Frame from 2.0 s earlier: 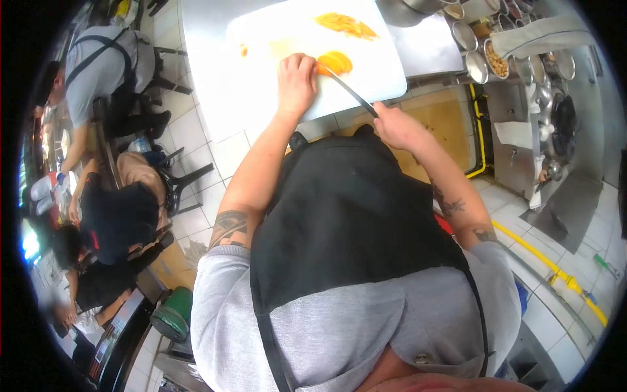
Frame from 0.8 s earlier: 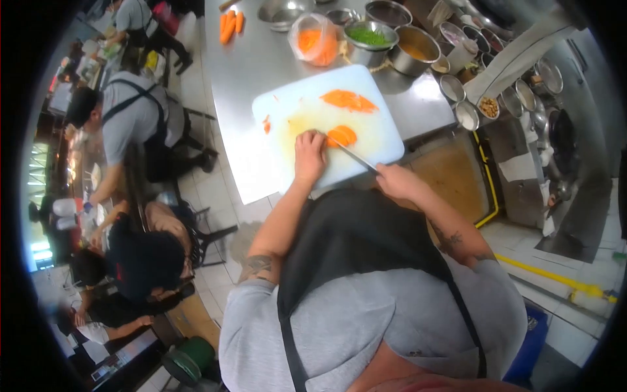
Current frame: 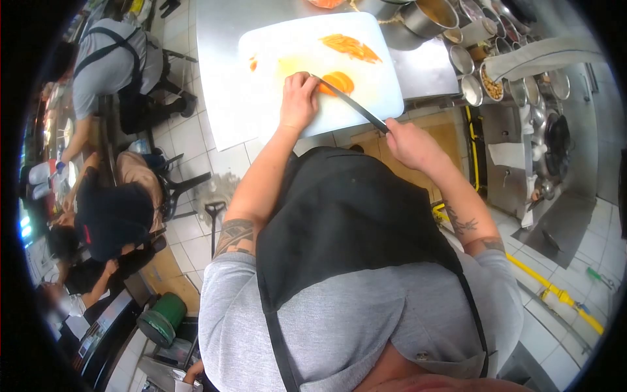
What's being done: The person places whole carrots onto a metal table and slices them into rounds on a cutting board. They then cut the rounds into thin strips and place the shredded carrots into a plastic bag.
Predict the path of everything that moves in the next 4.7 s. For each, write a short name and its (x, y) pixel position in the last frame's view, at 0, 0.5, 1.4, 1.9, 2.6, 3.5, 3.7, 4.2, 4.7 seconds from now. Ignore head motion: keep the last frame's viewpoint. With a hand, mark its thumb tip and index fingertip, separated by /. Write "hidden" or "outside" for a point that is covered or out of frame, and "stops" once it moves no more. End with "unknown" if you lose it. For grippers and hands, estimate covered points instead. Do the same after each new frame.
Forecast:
chef's knife: (357, 106) (352, 114) (349, 106) (349, 115) (347, 108) (346, 113) (342, 105) (344, 111) (340, 105)
left hand: (314, 90)/(318, 82) (315, 92)/(320, 83) (310, 89)/(314, 82) (307, 89)/(310, 80) (304, 90)/(310, 81) (305, 86)/(309, 78) (304, 86)/(306, 80) stops
right hand: (392, 136)/(394, 132) (375, 141)/(377, 138) (382, 138)/(384, 136) (370, 139)/(374, 136) (381, 136)/(383, 134) (371, 138)/(374, 135) stops

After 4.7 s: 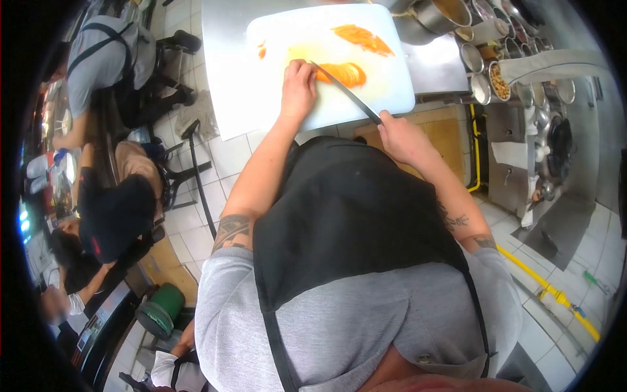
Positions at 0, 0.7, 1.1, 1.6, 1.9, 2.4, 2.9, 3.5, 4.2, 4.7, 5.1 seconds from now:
right hand: (382, 128)/(388, 125) (372, 129)/(376, 126) (377, 127)/(383, 125) (381, 124)/(385, 120) (369, 127)/(374, 125) (372, 127)/(377, 123) (380, 125)/(384, 122) (384, 124)/(388, 120) (376, 130)/(380, 128) (379, 127)/(386, 123) (376, 126)/(381, 123)

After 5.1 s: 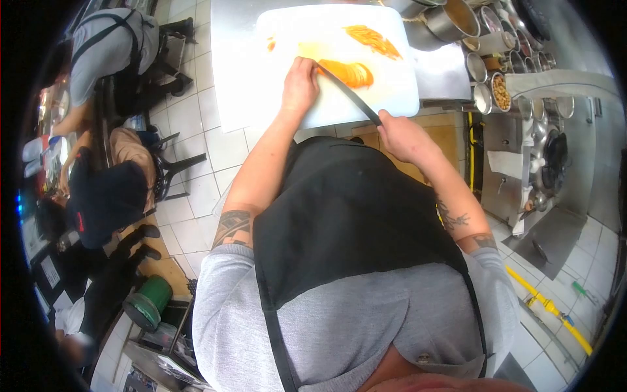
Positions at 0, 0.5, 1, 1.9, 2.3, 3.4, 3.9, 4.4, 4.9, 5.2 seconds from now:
chef's knife: (354, 97) (348, 94) (347, 98) (348, 95) (368, 95) (389, 97) (381, 82) (378, 85) (363, 64) (365, 71)
carrot piece: (317, 71) (314, 65) (313, 59) (291, 36) stops
left hand: (314, 69)/(315, 66) (312, 65)/(311, 57) (312, 63)/(320, 57) (306, 64)/(322, 60) (303, 48)/(307, 29) (364, 85)/(365, 69) (363, 81)/(367, 73) (360, 81)/(362, 73) (359, 81)/(360, 71) (358, 79)/(359, 69)
right hand: (381, 128)/(386, 125) (374, 125)/(379, 122) (370, 128)/(376, 124) (372, 126)/(376, 123) (392, 133)/(396, 130) (403, 130)/(401, 123) (395, 122)/(394, 116) (395, 122)/(394, 116) (389, 113)/(390, 102) (388, 115)/(389, 105)

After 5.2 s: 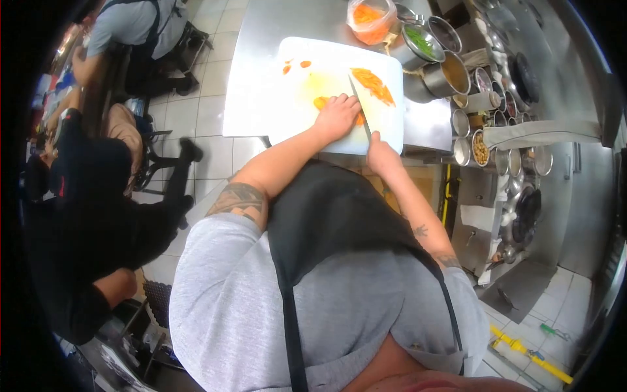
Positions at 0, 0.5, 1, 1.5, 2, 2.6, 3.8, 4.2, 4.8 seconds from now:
chef's knife: (362, 111) (359, 108) (359, 109) (355, 101) (356, 103) (353, 97) (354, 113) stops
left hand: (354, 116)/(357, 107) (352, 112)/(355, 104) (347, 114)/(352, 106) (347, 114)/(352, 107) (347, 115)/(352, 106) (341, 114)/(345, 110) (342, 114)/(347, 106) stops
right hand: (374, 152)/(376, 144) (371, 147)/(374, 140) (373, 151)/(375, 143) (369, 143)/(371, 135) (372, 146)/(374, 137) (373, 133)/(374, 126) (372, 152)/(372, 146) stops

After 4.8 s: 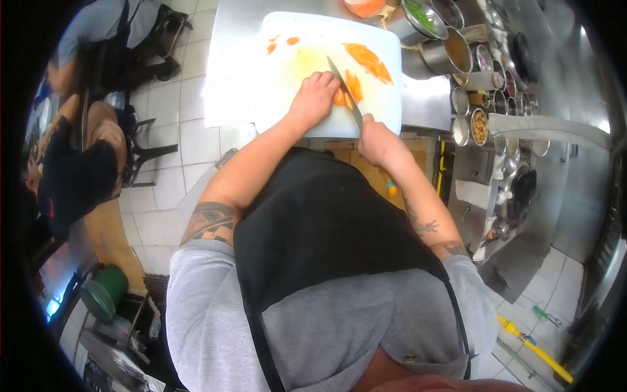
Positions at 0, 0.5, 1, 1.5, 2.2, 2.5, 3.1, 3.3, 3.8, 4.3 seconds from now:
chef's knife: (348, 94) (341, 86) (341, 83) (335, 80) (350, 96) (341, 89) (342, 89) (340, 93) (336, 83) (341, 90)
right hand: (368, 136)/(369, 129) (359, 130)/(360, 121) (358, 113)/(363, 112) (355, 120)/(356, 115) (378, 135)/(376, 126) (363, 132)/(363, 123) (365, 128)/(365, 118) (361, 136)/(361, 128) (356, 124)/(357, 115) (365, 131)/(365, 120)

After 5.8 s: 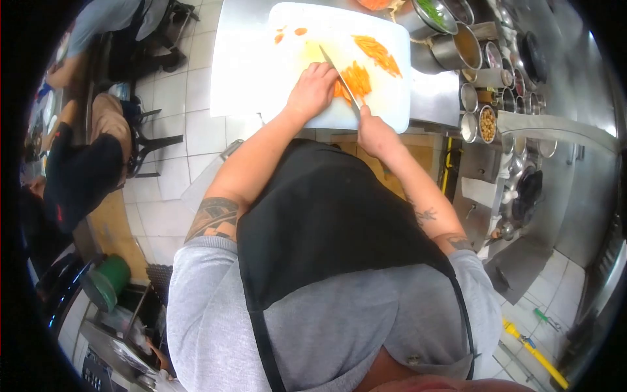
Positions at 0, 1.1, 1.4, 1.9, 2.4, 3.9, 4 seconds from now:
chef's knife: (343, 84) (343, 80) (335, 72) (341, 83) (347, 72) (331, 76) (335, 84)
left hand: (333, 84)/(337, 76) (326, 83)/(333, 73) (326, 84)/(333, 74) (324, 83)/(331, 74) (322, 82)/(327, 75) (318, 84)/(324, 73) (317, 83)/(324, 71)
right hand: (362, 124)/(366, 120) (369, 120)/(368, 110) (360, 116)/(360, 106) (366, 123)/(366, 113) (366, 105)/(371, 100) (356, 120)/(357, 114) (361, 125)/(361, 118)

